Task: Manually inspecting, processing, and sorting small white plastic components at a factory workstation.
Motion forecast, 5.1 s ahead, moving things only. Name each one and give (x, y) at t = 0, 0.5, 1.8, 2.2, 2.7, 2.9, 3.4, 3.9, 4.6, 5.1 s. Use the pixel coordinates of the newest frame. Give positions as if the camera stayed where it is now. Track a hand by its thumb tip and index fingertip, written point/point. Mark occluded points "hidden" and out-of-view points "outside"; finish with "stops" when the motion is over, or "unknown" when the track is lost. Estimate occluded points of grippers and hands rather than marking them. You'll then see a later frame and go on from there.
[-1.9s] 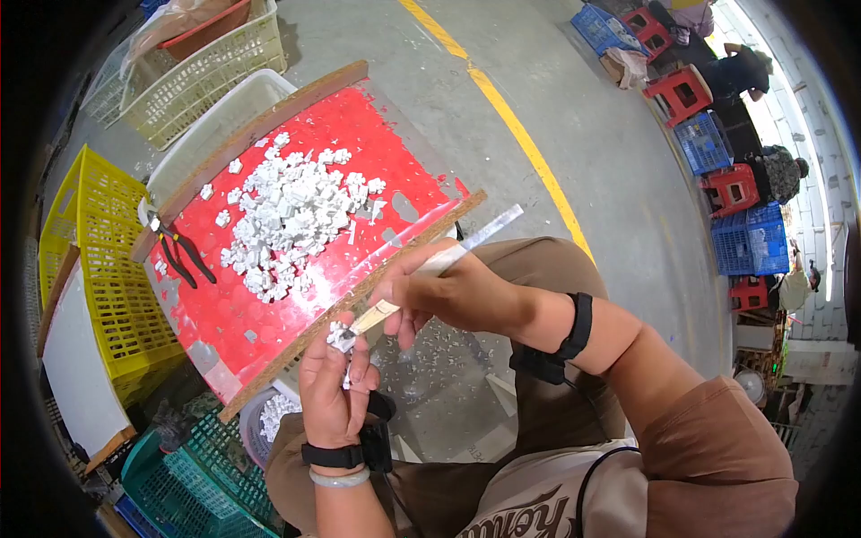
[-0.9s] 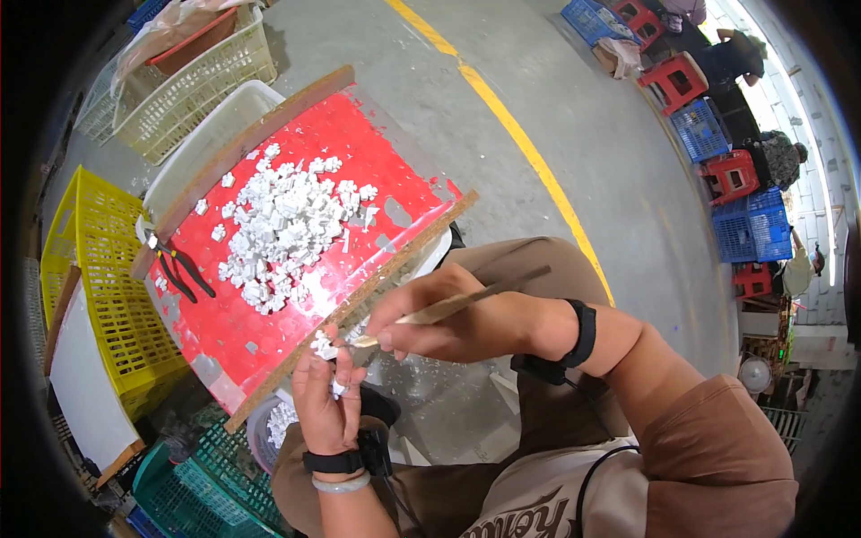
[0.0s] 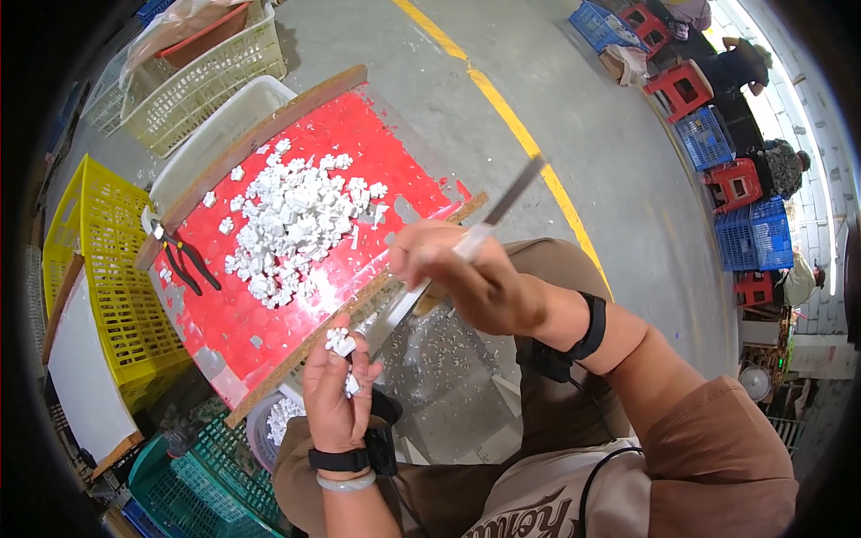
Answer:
metal trimming knife with taped handle: (460, 252) (372, 302) (366, 295) (364, 303) (424, 257) (431, 282) (427, 319) (429, 289) (351, 260) (290, 268)
white flower-shaped plastic piece: (340, 342) (353, 334) (351, 330) (348, 340) (334, 335) (337, 333) (337, 331) (333, 334) (343, 362) hidden
handful of small white plastic pieces: (351, 385) (358, 382) (325, 366) (350, 378) (314, 363) (317, 365) (317, 364) (316, 367) (342, 376) (334, 378)
left hand: (334, 349)/(341, 320) (342, 343)/(349, 336) (342, 346)/(338, 334) (336, 342)/(342, 316) (328, 346)/(325, 335) (333, 345)/(327, 332) (332, 345)/(327, 336) (330, 346)/(326, 337) (325, 363)/(335, 346) (315, 348)/(316, 334)
right hand: (425, 266)/(416, 289) (367, 339)/(365, 329) (360, 330)/(357, 323) (356, 338)/(345, 326) (383, 267)/(380, 305) (381, 319)/(375, 318) (385, 319)/(379, 313) (379, 324)/(372, 324) (345, 272)/(347, 278) (295, 277)/(296, 267)

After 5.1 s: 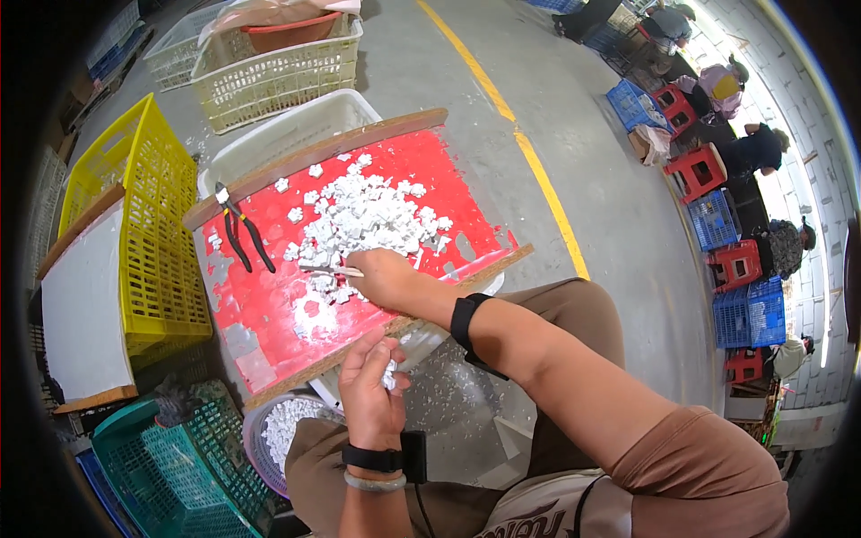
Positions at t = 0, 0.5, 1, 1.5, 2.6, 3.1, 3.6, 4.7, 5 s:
metal trimming knife with taped handle: (350, 272) (399, 290) (438, 295) (435, 298) (453, 305) (459, 293) (423, 306) (456, 285) (454, 289)
white flower-shaped plastic piece: hidden (373, 323) (405, 329) (407, 333) (424, 330) (428, 321) hidden (430, 308) (428, 314)
handful of small white plastic pieces: (389, 375) (363, 362) (373, 362) (373, 359) (385, 361) (391, 351) hidden (444, 395) (401, 364)
left hand: (379, 344)/(379, 332) (376, 333)/(366, 322) (395, 337)/(399, 328) (396, 340)/(397, 329) (411, 340)/(413, 335) (410, 331)/(413, 331) (404, 341)/(398, 346) (466, 397)/(475, 391) (426, 347)/(429, 344)
right hand: (354, 281)/(354, 272) (380, 317)/(376, 305) (423, 318)/(426, 328) (424, 326)/(423, 326) (440, 345)/(437, 330) (446, 330)/(443, 329) (416, 336)/(416, 327) (440, 321)/(439, 309) (442, 326)/(438, 318)

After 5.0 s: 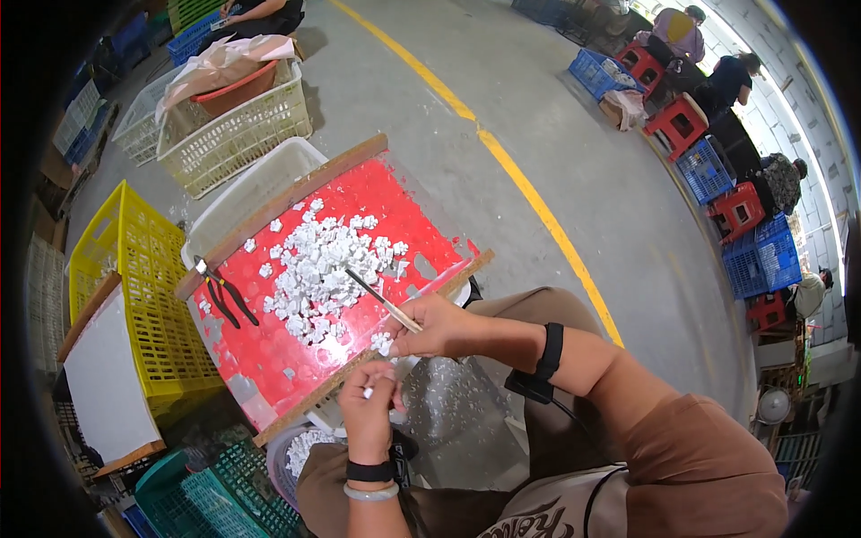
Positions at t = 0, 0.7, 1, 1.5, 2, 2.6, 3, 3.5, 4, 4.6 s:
metal trimming knife with taped handle: (402, 316) (397, 329) (394, 331) (395, 332) (395, 338) (391, 338) (392, 339) (389, 339) (390, 334) (411, 324)
white flower-shaped plastic piece: (382, 343) (377, 356) (376, 359) (376, 359) (381, 368) (374, 366) (377, 367) (375, 367) (366, 360) (357, 369)
handful of small white plastic pieces: (369, 391) (373, 398) (350, 392) (348, 394) (354, 396) (348, 397) (372, 402) (372, 406) (348, 392) (343, 392)
left hand: (389, 373)/(391, 369) (362, 368)/(369, 368) (368, 372)/(367, 365) (369, 371)/(370, 368) (374, 377)/(370, 376) (365, 375)/(369, 372) (366, 373)/(375, 376) (365, 372)/(377, 370) (370, 373)/(359, 357) (363, 378)/(354, 375)
right hand: (395, 353)/(394, 344) (389, 362)/(390, 353) (389, 366)/(389, 359) (389, 365)/(390, 359) (395, 368)/(392, 363) (388, 366)/(385, 359) (388, 367)/(385, 362) (388, 368)/(384, 363) (377, 363)/(376, 363) (392, 309)/(388, 362)

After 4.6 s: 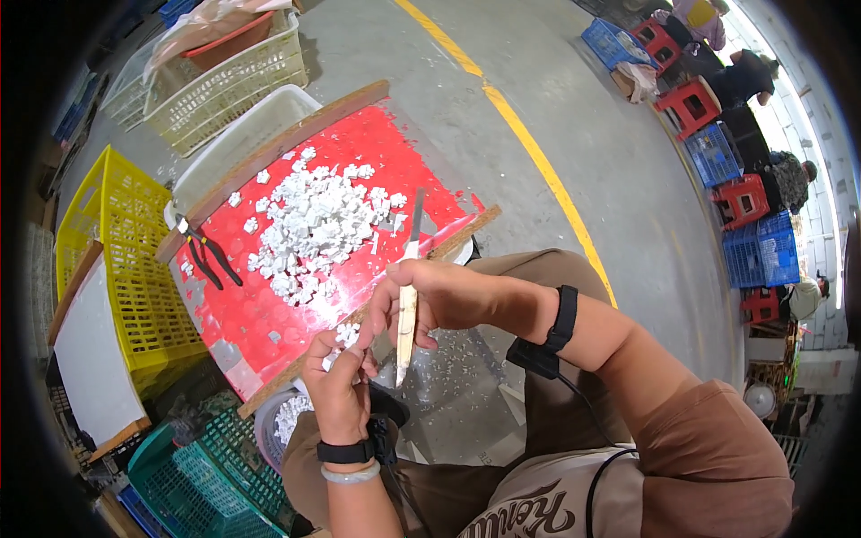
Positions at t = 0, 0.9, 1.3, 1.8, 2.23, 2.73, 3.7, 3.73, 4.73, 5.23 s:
metal trimming knife with taped handle: (409, 285) (453, 288) (458, 314) (460, 313) (460, 329) (453, 318) (444, 280) (444, 279) (566, 302) (563, 368)
handful of small white plastic pieces: (331, 360) (353, 367) (356, 368) (355, 367) (355, 369) (354, 369) (353, 368) (354, 367) (301, 509) hidden
left hand: (353, 345)/(343, 341) (332, 339)/(337, 338) (337, 340)/(343, 334) (338, 340)/(342, 339) (336, 340)/(341, 339) (335, 340)/(344, 335) (330, 341)/(342, 320) (330, 341)/(342, 319) (279, 510)/(278, 498) (335, 472)/(345, 463)
right hand: (388, 267)/(382, 328) (417, 328)/(399, 312) (413, 341)/(396, 332) (418, 336)/(406, 331) (409, 347)/(394, 336) (413, 340)/(391, 331) (402, 300)/(384, 292) (401, 299)/(384, 292) (552, 273)/(512, 292) (560, 336)/(518, 358)

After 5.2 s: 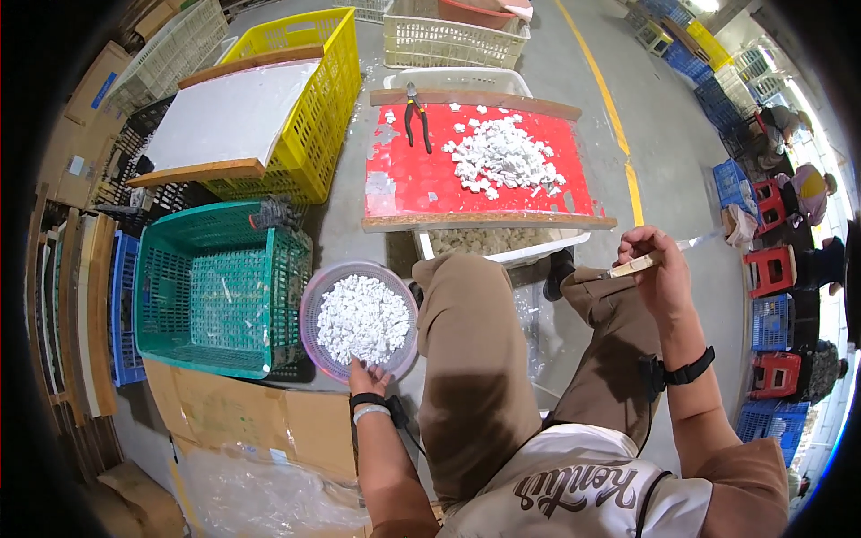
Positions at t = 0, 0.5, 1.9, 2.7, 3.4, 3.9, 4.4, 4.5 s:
metal trimming knife with taped handle: (654, 258) (705, 248) hidden (687, 186) (561, 181) (500, 184) (496, 187) (503, 185)
left hand: (355, 356)/(367, 358) (254, 355)/(262, 344) (405, 355)/(430, 340) (528, 171)/(534, 169) (466, 184)/(472, 188) (450, 181)/(456, 182) stops
right hand: (659, 234)/(634, 238) (700, 229)/(685, 219) unknown

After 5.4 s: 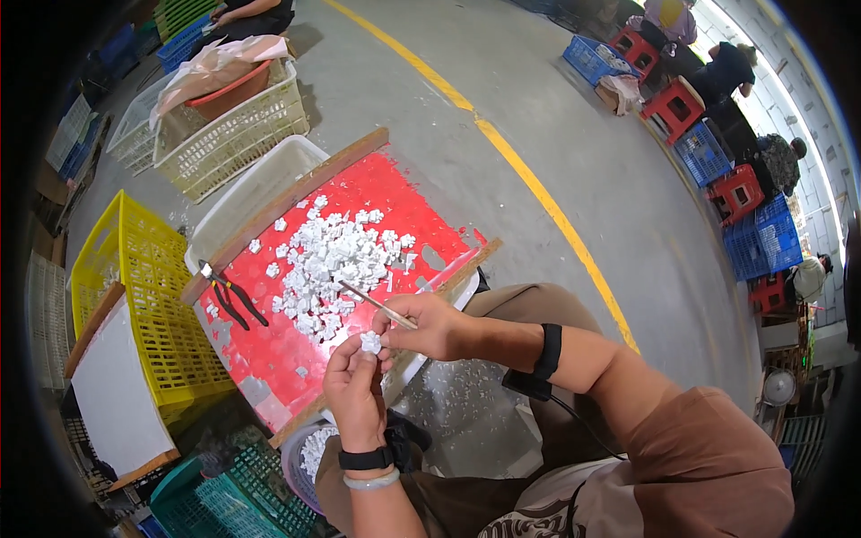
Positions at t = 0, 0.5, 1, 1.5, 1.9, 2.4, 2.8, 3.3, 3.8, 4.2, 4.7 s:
metal trimming knife with taped handle: (396, 316) (402, 312) (411, 306) (417, 290) (420, 360) (399, 316) (395, 318) (389, 322) (393, 325) (403, 307) (405, 310)
white flower-shaped plastic piece: (370, 342) (376, 339) (386, 342) (395, 342) (390, 338) (386, 332) (383, 334) (380, 338) (378, 343) (386, 335) (387, 336)
left hand: (367, 352)/(362, 336) (370, 347)/(366, 338) (379, 351)/(375, 343) (387, 346)/(384, 341) (366, 359)/(365, 351) (387, 346)/(388, 343) (380, 345)/(380, 343) (370, 344)/(373, 346) (363, 345)/(369, 352) (367, 342)/(376, 342) (374, 345)/(377, 345)
right hand: (386, 340)/(380, 336) (395, 340)/(390, 335) (404, 337)/(401, 338) (416, 328)/(415, 329) (444, 394)/(441, 389) (392, 345)/(393, 339) (392, 344)/(395, 331) (384, 344)/(387, 334) (385, 349)/(392, 344) (394, 340)/(396, 340) (398, 343)/(397, 340)

